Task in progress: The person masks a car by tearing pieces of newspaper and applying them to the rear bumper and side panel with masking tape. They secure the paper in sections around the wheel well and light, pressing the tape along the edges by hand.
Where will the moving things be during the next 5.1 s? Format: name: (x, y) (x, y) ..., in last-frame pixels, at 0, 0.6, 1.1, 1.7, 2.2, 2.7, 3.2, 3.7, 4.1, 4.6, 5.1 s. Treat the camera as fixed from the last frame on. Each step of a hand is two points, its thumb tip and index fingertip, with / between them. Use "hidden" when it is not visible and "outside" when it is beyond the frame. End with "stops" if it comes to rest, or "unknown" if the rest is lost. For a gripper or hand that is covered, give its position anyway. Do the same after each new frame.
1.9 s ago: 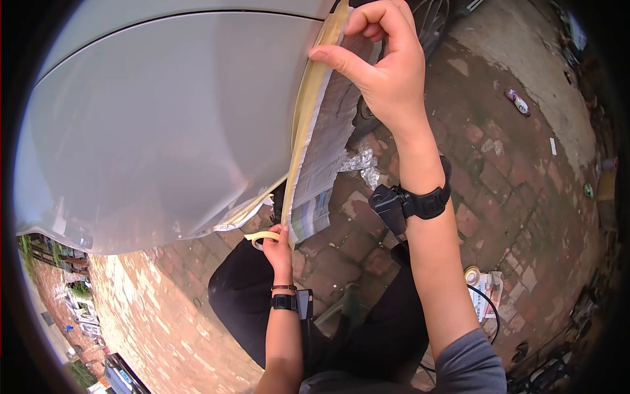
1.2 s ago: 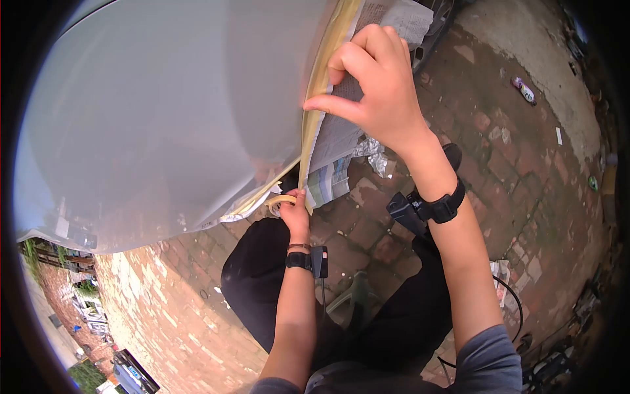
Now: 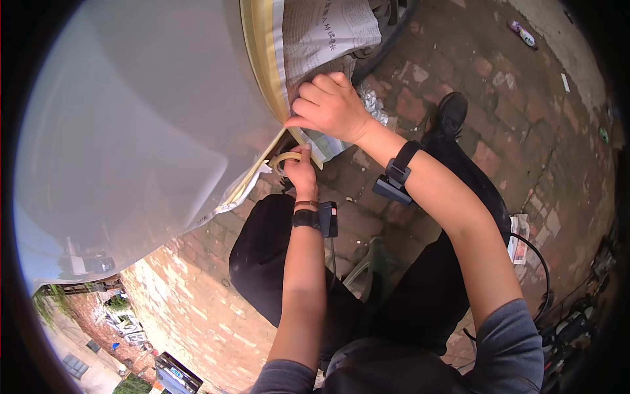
thin yellow masking tape roll: (286, 162) (300, 168) (288, 154) (298, 184) (301, 204) (299, 198) (290, 181) (284, 156) (281, 153) (297, 154) (294, 164)
tape-edged newspaper sheet: (325, 49) (326, 51) (323, 54) (325, 54) (328, 58) (332, 69) (315, 58) (298, 57) (296, 60) (289, 56) (300, 65)
left hand: (307, 145)/(306, 148) (324, 154)/(321, 157) (309, 139)/(306, 143) (321, 166)/(319, 170) (323, 187)/(317, 185) (324, 184)/(313, 178) (307, 160)/(287, 154) (299, 127)/(294, 127) (299, 123)/(295, 125) (323, 130)/(317, 132) (316, 142)/(301, 135)
right hand: (291, 125)/(307, 112) (290, 125)/(305, 113) (290, 126)/(304, 112) (292, 126)/(301, 111) (296, 127)/(301, 115) (313, 147)/(312, 136) (296, 128)/(306, 117) (298, 128)/(307, 118) (297, 126)/(309, 124) (301, 127)/(305, 122) (320, 128)/(312, 121)

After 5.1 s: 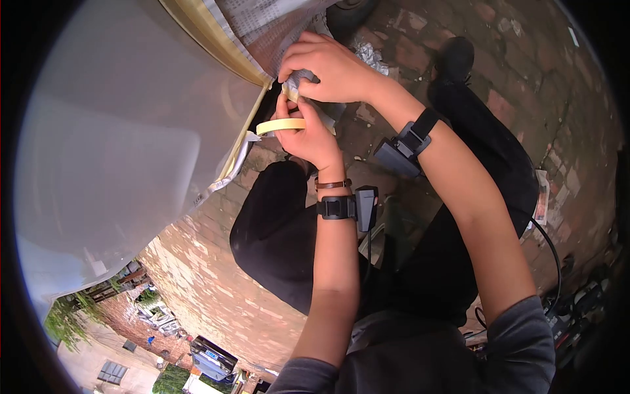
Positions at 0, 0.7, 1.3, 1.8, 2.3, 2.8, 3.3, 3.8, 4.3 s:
thin yellow masking tape roll: (281, 126) (287, 162) (265, 185) (245, 182) (245, 181) (240, 179) (237, 180) (237, 183) (234, 186)
tape-edged newspaper sheet: (268, 22) (275, 30) (275, 37) (256, 14) (222, 13) (214, 18) outside (239, 11) (241, 18)
left hand: (301, 99)/(284, 95) (300, 137)/(278, 136) (274, 158)/(275, 157) (260, 156)/(258, 157) (262, 155)/(256, 156) (255, 153)/(249, 155) (253, 154)/(251, 156) (255, 158)/(253, 160) (252, 161)/(249, 163)
right hand: (301, 83)/(290, 76) (286, 86)/(287, 77) (283, 73)/(287, 64) (297, 70)/(302, 56) (276, 121)/(281, 97) (274, 126)/(290, 100) (313, 66)/(318, 57) (286, 74)/(290, 71) (289, 82)/(294, 79)

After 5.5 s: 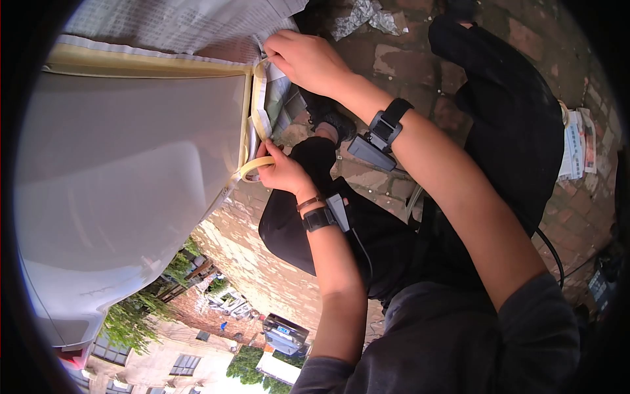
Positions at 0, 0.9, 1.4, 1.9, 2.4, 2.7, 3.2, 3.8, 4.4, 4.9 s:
thin yellow masking tape roll: (256, 167) (255, 168) (257, 167) (265, 176) (256, 179) (254, 177) (253, 176) (276, 179) (271, 147) (272, 142)
tape-edged newspaper sheet: (197, 22) (194, 26) (195, 30) (204, 31) (208, 31) (207, 33) (220, 38) (225, 45) stops
left hand: (266, 140)/(265, 142) (265, 140)/(265, 141) (265, 140)/(264, 142) (272, 148)/(269, 150) (267, 150)/(264, 152) (262, 149)/(260, 150) (263, 148)/(262, 149) (287, 148)/(280, 148) (295, 130)/(289, 129) (300, 129)/(292, 130)
right hand: (270, 58)/(273, 52) (259, 57)/(264, 49) (254, 80)/(258, 63) (249, 75)/(255, 63) (255, 90)/(259, 65) (255, 94)/(257, 63) (251, 108)/(255, 64) (253, 109)/(255, 65) (253, 106)/(253, 62) (254, 104)/(254, 57)

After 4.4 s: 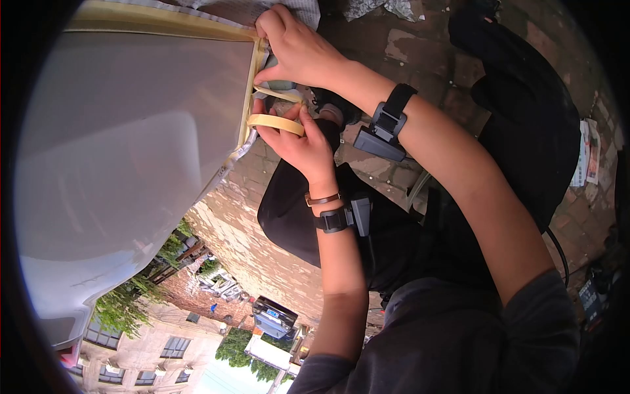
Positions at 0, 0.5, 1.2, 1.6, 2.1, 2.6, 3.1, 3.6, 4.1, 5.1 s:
thin yellow masking tape roll: (276, 124) (277, 119) (276, 116) (274, 109) (257, 158) (261, 157) (256, 155) (249, 154) (247, 162) (289, 96)
tape-edged newspaper sheet: (231, 10) (239, 7) (235, 3) (236, 2) (234, 9) (231, 11) (237, 9) (256, 17) (255, 2) outside
left hand: (303, 107)/(297, 106) (309, 107)/(300, 107) (307, 108)/(298, 103) (306, 104)/(296, 102) (273, 134)/(271, 134) (274, 132)/(273, 133) (267, 128)/(263, 133) (259, 122)/(261, 127) (257, 125)/(264, 137) (319, 82)/(309, 68)
right hand: (258, 78)/(263, 30) (260, 77)/(265, 25) (258, 76)/(264, 26) (260, 76)/(264, 26) (258, 79)/(265, 31) (257, 83)/(264, 33) (256, 82)/(264, 35) (261, 107)/(263, 81) (262, 106)/(268, 80) (359, 71)/(361, 73)

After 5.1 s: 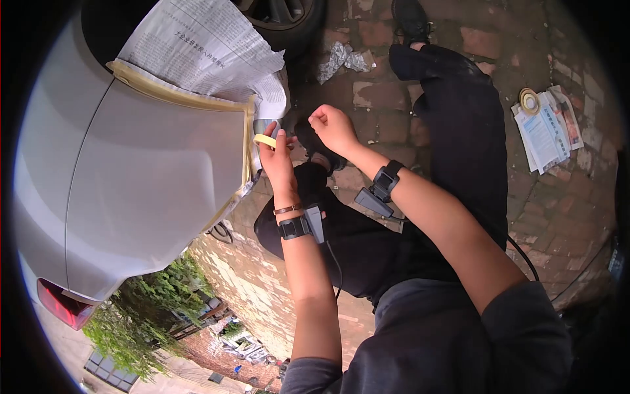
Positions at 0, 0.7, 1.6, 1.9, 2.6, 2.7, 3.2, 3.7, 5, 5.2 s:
thin yellow masking tape roll: (266, 142) (363, 216) (357, 214) (358, 213) (345, 195) (343, 195) (340, 191) (292, 177) (282, 154) (295, 177)
tape-edged newspaper sheet: (202, 54) (202, 54) (202, 54) (202, 54) (202, 54) (202, 54) (202, 54) (219, 63) (197, 75) (215, 76)
left hand: (281, 130)/(277, 123) (374, 217)/(382, 209) (381, 221)/(378, 220) (379, 222)/(376, 221) (340, 189)/(343, 186) (342, 191)/(345, 185) (336, 183)/(339, 181) (277, 167)/(266, 154) (272, 154)/(273, 146) (290, 170)/(290, 161)
right hand: (308, 119)/(312, 120) (366, 197)/(359, 194) (370, 209)/(363, 202) (370, 203)/(370, 200) (357, 200)/(361, 197) (357, 176)/(359, 176) (344, 184)/(348, 183) (279, 105)/(305, 89) (270, 115)/(288, 96) (279, 124)/(290, 105)

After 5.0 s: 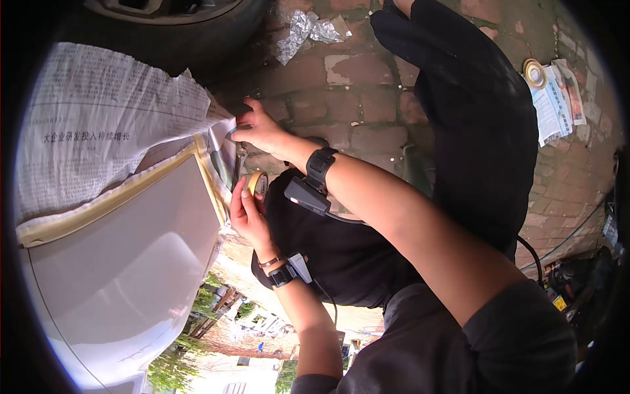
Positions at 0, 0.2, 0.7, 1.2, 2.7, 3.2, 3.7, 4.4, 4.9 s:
thin yellow masking tape roll: (257, 186) (278, 200) (264, 220) (267, 214) (246, 193) (245, 198) (263, 204) (294, 214) (304, 220)
tape-edged newspaper sheet: (118, 128) (138, 126) (206, 217) stops
short piece of masking tape: hidden hidden (265, 187) (251, 195) hidden hidden hidden hidden hidden
left hand: (245, 191)/(243, 178) (270, 193)/(267, 181) (247, 214)/(244, 209) (247, 204)/(253, 198) (243, 188)/(242, 184) (238, 191)/(236, 192) (238, 198)/(234, 203) (299, 218)/(276, 210) (297, 220)/(294, 218)
right hand: (229, 137)/(246, 100) (243, 145)/(252, 112) (268, 183)/(268, 178) (251, 192)/(252, 187) (259, 173)/(237, 175) (258, 174)/(235, 174) (260, 174)/(237, 171) (282, 214)/(279, 207) (290, 222)/(290, 219)

